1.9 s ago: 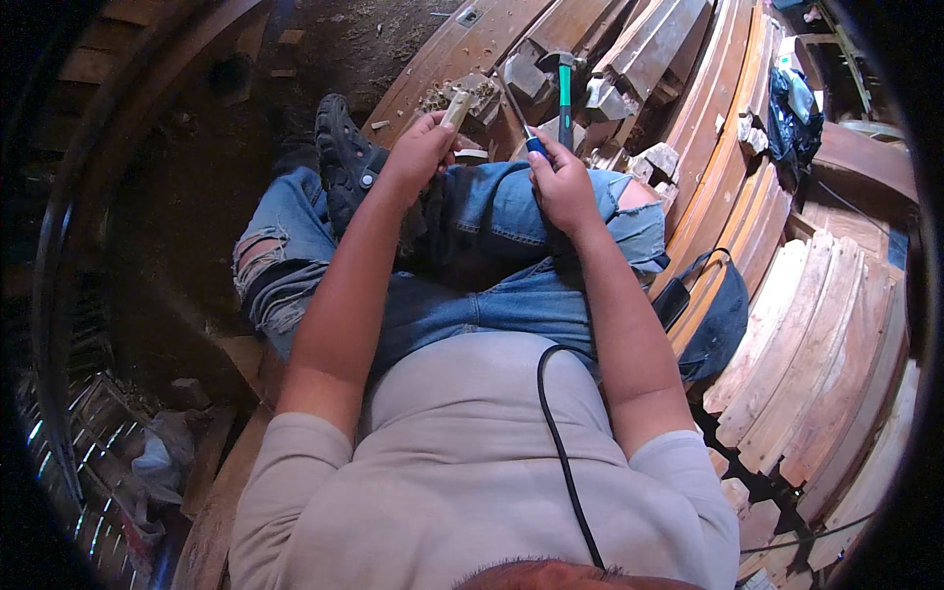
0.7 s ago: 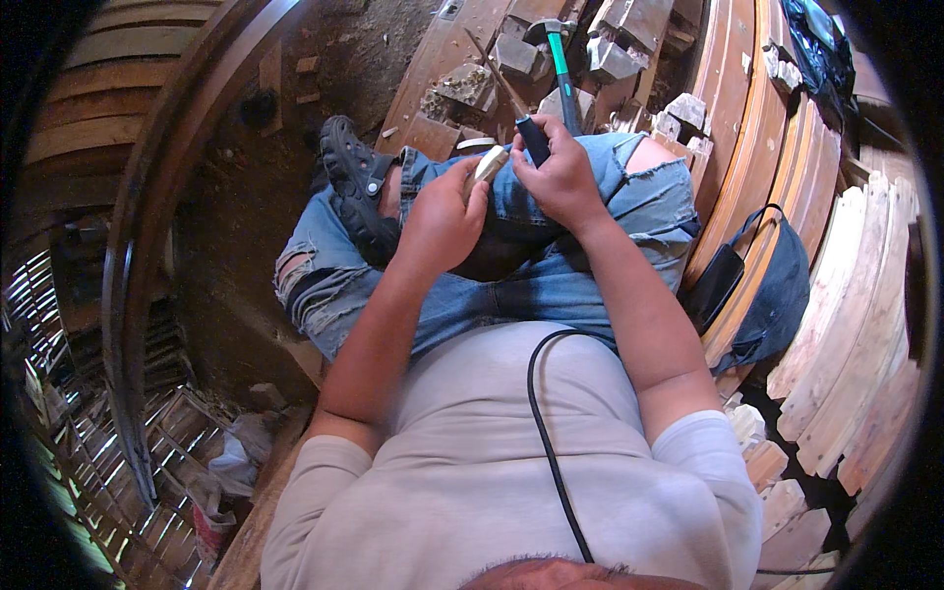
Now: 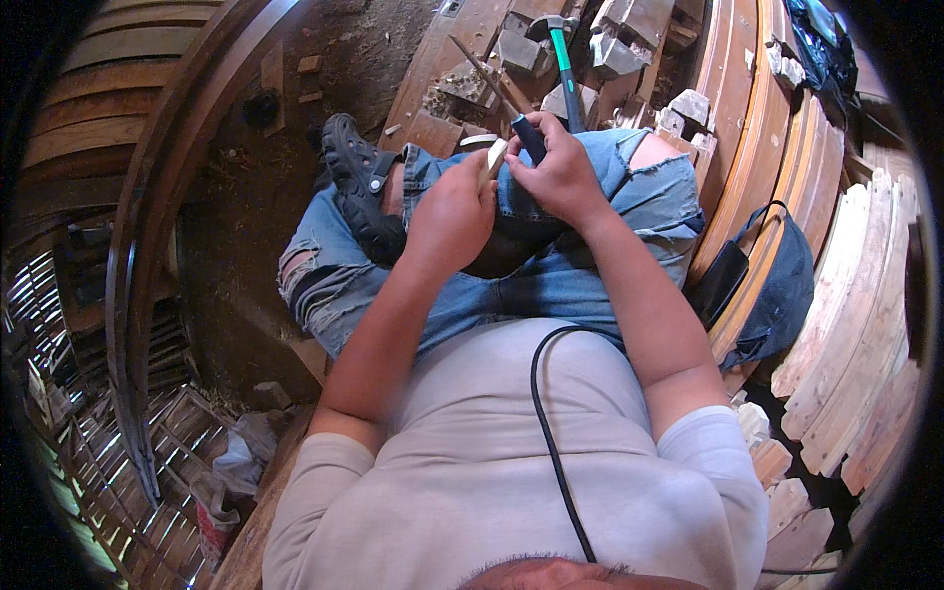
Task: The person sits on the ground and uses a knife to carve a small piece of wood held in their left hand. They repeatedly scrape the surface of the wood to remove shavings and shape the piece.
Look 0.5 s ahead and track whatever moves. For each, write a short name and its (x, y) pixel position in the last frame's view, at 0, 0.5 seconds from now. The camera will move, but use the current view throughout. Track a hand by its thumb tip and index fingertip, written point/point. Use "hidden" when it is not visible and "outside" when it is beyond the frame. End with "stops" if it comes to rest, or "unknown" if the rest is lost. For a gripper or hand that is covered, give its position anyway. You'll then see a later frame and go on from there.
small pale wood piece: (491, 162) (456, 170)
blue-handled knife-like file: (506, 103) (545, 101)
left hand: (490, 183)/(481, 155) (441, 172)/(461, 162)
right hand: (509, 157)/(522, 125) (528, 130)/(536, 113)

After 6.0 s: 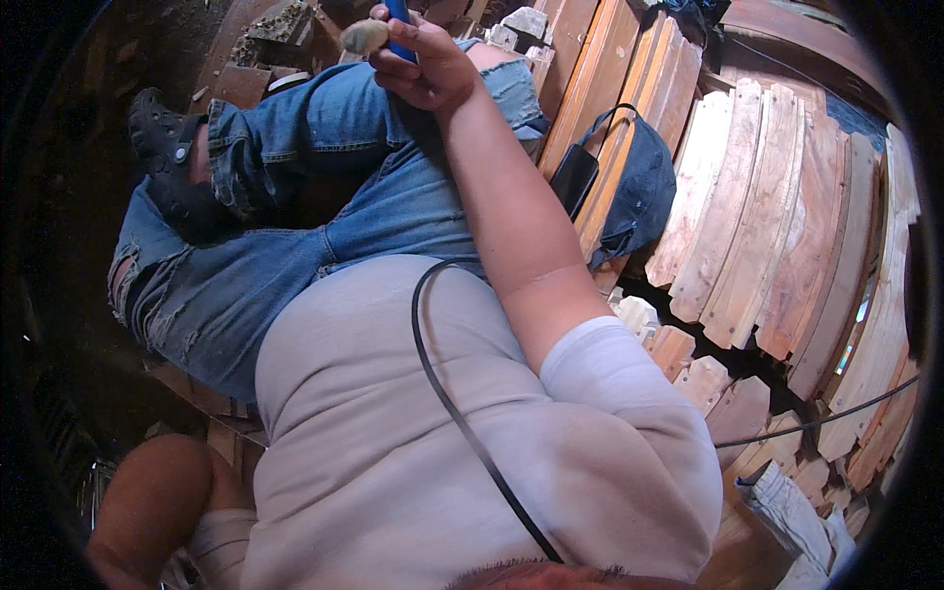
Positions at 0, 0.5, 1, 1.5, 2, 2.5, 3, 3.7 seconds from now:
small pale wood piece: (364, 37) (398, 53) (384, 10) outside (301, 58) (259, 117) (279, 98) (318, 121)
blue-handled knife-like file: (395, 15) (395, 8) (404, 38) (414, 31) (349, 57) (324, 64) (331, 12) (318, 44)
right hand: (391, 27)/(377, 18) (413, 29)/(382, 19) (413, 8)/(376, 15) outside/(388, 12) (337, 55)/(326, 82) (307, 116)/(331, 117) (313, 109)/(344, 69) (320, 107)/(333, 82)

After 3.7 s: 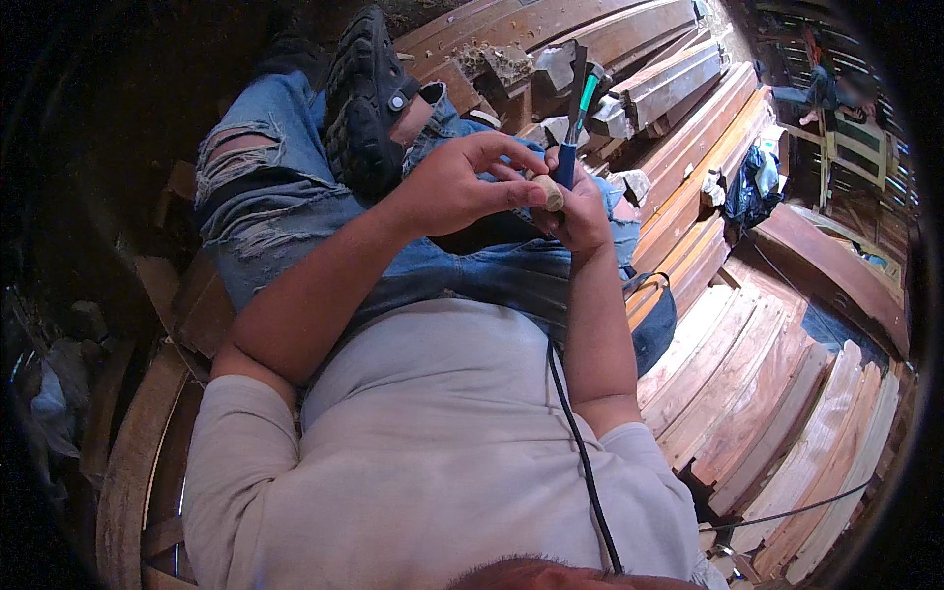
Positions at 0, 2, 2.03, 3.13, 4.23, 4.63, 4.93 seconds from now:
small pale wood piece: (546, 192) (471, 92) stops
blue-handled knife-like file: (571, 136) (539, 150) (540, 151) (516, 142) (501, 116) (508, 132) (502, 113)
left hand: (532, 192)/(538, 171) (476, 111)/(468, 76) (476, 111)/(468, 76) (483, 109)/(471, 82) (477, 108)/(456, 75) (476, 106)/(474, 82) (476, 108)/(474, 82)
right hand: (548, 181)/(551, 163) (548, 184)/(550, 164) (549, 186)/(552, 166) (529, 185)/(523, 157) (507, 147)/(502, 125) (518, 171)/(513, 144) (509, 148)/(505, 124)

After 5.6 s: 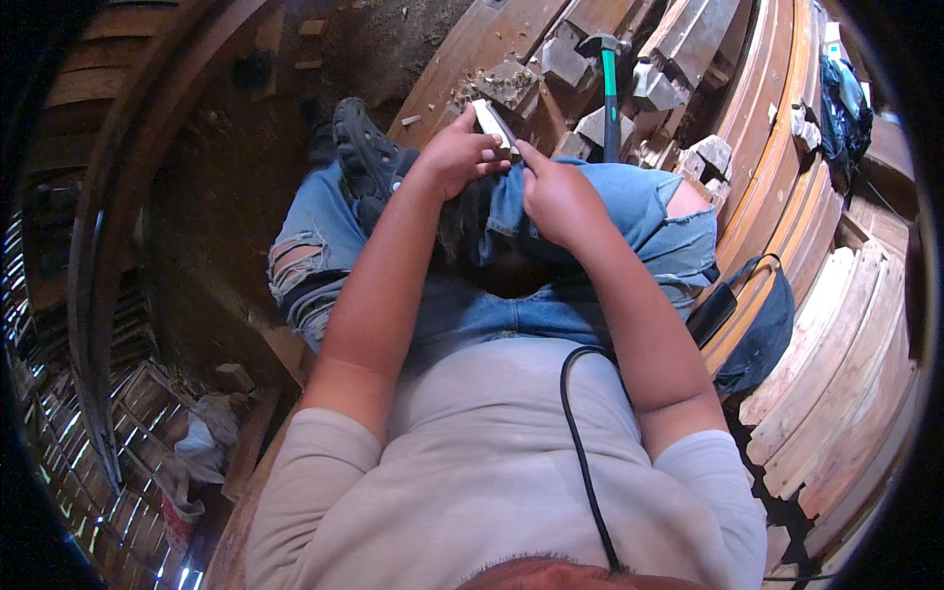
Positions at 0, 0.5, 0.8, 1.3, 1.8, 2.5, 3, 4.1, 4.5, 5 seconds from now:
blue-handled knife-like file: (512, 140) (507, 134) (532, 163) (521, 152) (520, 152) (516, 146) (528, 166) (526, 159) (520, 149) (530, 166)
right hand: (527, 175)/(522, 146) (524, 167)/(519, 139) (553, 203)/(545, 173) (540, 189)/(533, 160) (540, 195)/(533, 166) (531, 181)/(526, 153) (550, 214)/(543, 179) (547, 203)/(539, 173) (539, 196)/(533, 162) (553, 216)/(545, 178)

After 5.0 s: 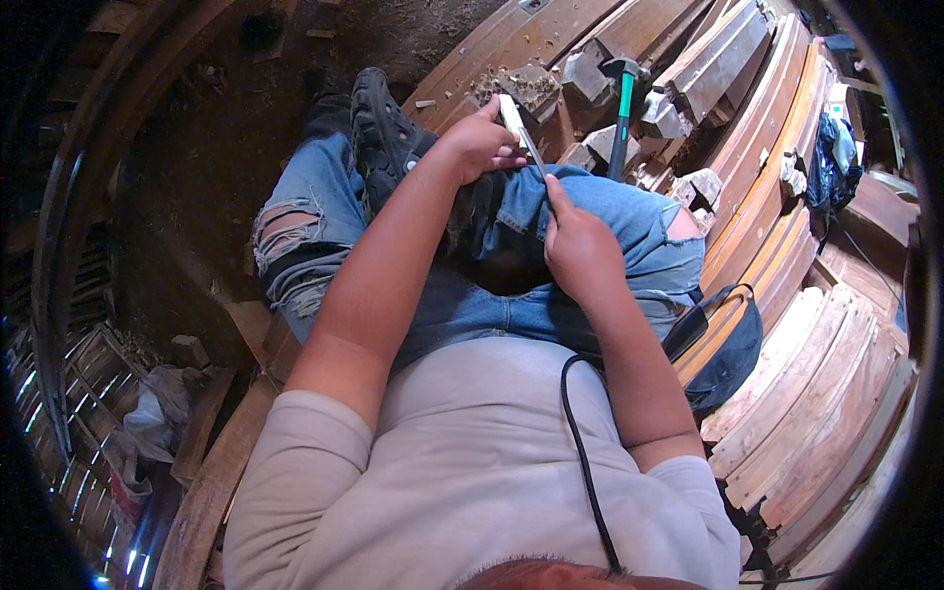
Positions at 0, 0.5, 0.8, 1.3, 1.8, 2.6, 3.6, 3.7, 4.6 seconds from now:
blue-handled knife-like file: (541, 168) (540, 164) (533, 148) (546, 172) (543, 166) (536, 152) (542, 166) (538, 158) (536, 152)
right hand: (556, 219)/(553, 182) (555, 214)/(551, 175) (546, 195)/(543, 165) (563, 223)/(559, 187) (556, 215)/(555, 180) (549, 199)/(545, 164) (558, 219)/(554, 182) (554, 212)/(550, 175) (549, 200)/(546, 168)

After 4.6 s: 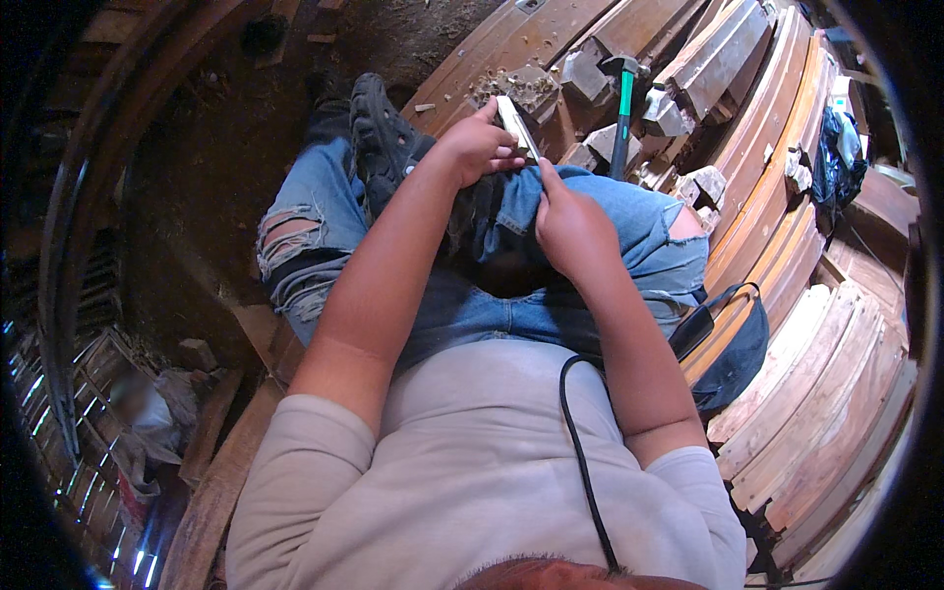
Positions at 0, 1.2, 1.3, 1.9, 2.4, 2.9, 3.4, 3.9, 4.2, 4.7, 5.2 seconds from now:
blue-handled knife-like file: (535, 153) (528, 131) (527, 131) (540, 161) (530, 135) (546, 171) (543, 166) (536, 149) (529, 130) (549, 179) (541, 163)
right hand: (550, 202)/(546, 169) (538, 164)/(537, 134) (539, 165)/(537, 135) (553, 208)/(553, 176) (540, 169)/(538, 142) (561, 219)/(558, 186) (556, 212)/(554, 180) (547, 186)/(545, 158) (541, 161)/(539, 135) (565, 230)/(564, 196) (556, 210)/(554, 176)

